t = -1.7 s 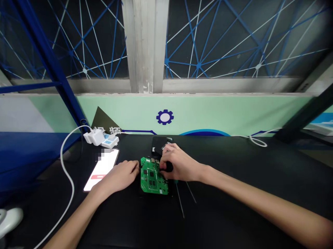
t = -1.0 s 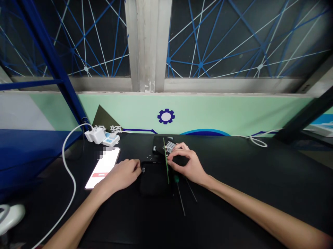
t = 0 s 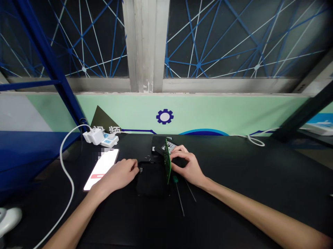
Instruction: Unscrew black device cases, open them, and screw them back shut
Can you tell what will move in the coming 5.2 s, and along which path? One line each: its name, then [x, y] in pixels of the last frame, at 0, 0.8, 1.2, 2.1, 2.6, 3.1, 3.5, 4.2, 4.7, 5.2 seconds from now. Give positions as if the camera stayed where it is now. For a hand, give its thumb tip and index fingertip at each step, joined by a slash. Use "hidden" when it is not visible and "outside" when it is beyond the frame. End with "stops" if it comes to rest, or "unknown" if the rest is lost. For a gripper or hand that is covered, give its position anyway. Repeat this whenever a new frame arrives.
green circuit board: [168, 161] [159, 171] [159, 172] [153, 177] stops
black device case shell: [151, 179] [148, 179] [147, 179] [147, 192] [148, 193] [152, 193] stops
right hand: [167, 161]/[169, 162] [165, 171]/[166, 171] [165, 172]/[166, 171] [163, 173]/[163, 171] [164, 173]/[164, 171] [163, 174]/[163, 172] [162, 173]/[162, 171] [164, 174]/[164, 172] stops

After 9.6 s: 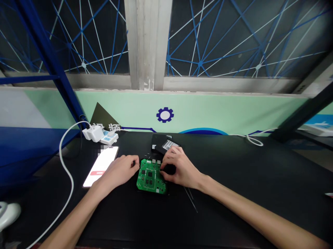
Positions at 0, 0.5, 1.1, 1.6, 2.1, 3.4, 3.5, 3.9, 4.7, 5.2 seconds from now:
black case cover with white label: [168, 147] [168, 147] [168, 147] [169, 149] [169, 148] [156, 174] stops
left hand: [138, 164]/[135, 171] [140, 162]/[136, 169] [140, 163]/[135, 170] [139, 164]/[132, 173] [139, 164]/[132, 172] [137, 162]/[135, 170] [137, 162]/[135, 170] [137, 163]/[135, 171] [142, 159]/[142, 158] [143, 161]/[143, 158]
right hand: [163, 172]/[163, 171] [163, 173]/[162, 171] [163, 172]/[162, 170] [167, 158]/[171, 141] [168, 157]/[170, 141] [159, 197]/[161, 180] [158, 198]/[160, 180] [155, 197]/[159, 179] [161, 196]/[159, 177] [162, 196]/[160, 175]

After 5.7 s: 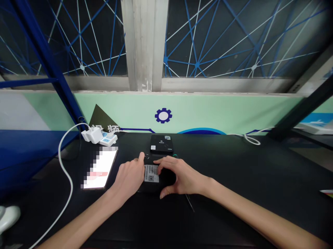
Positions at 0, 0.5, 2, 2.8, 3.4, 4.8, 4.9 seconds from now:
green and black screwdriver: [187, 198] [187, 198] [173, 174] [177, 149] [180, 156] [169, 157] [170, 157]
left hand: [140, 163]/[142, 160] [141, 162]/[141, 161] [143, 160]/[141, 160] [142, 161]/[140, 161] [143, 160]/[140, 161] [138, 160]/[135, 169] [138, 160]/[135, 170]
right hand: [161, 201]/[160, 176] [167, 179]/[165, 166] [174, 181]/[166, 161] [175, 146]/[181, 154] [180, 145]/[193, 159] [171, 154]/[176, 158] [171, 154]/[177, 159]

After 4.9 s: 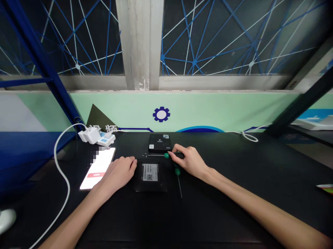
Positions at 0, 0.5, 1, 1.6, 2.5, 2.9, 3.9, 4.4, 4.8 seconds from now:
black device case shell: [151, 190] [151, 189] [151, 189] [151, 189] [151, 189] [152, 189] [148, 184] stops
green and black screwdriver: [167, 156] [165, 159] [164, 160] [164, 161] [165, 157] [164, 156] [174, 153] [176, 154] [173, 151]
right hand: [169, 152]/[175, 157] [168, 156]/[174, 161] [167, 157]/[173, 162] [166, 157]/[172, 163] [168, 153]/[174, 159] [165, 154]/[170, 157] [175, 149]/[182, 154] [178, 149]/[185, 153] [175, 147]/[181, 152]

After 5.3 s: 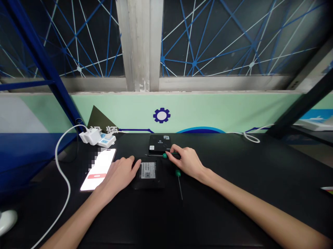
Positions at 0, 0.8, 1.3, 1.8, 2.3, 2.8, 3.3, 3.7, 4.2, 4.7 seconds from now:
green and black screwdriver: [165, 156] [173, 156] [174, 162] [175, 162] [174, 164] [176, 162] [173, 157] [174, 156] [176, 156] [176, 154]
left hand: [139, 159]/[132, 169] [138, 158]/[132, 164] [138, 157]/[133, 165] [140, 156]/[133, 167] [140, 158]/[132, 169] [141, 165]/[133, 166] [141, 162]/[143, 159] [143, 160]/[145, 160] stops
right hand: [167, 152]/[172, 155] [173, 149]/[180, 157] [172, 153]/[182, 161] [172, 154]/[184, 161] [171, 157]/[183, 162] [174, 154]/[182, 161] [173, 152]/[180, 158] [175, 151]/[181, 157] [178, 150]/[184, 156] [177, 149]/[184, 151]

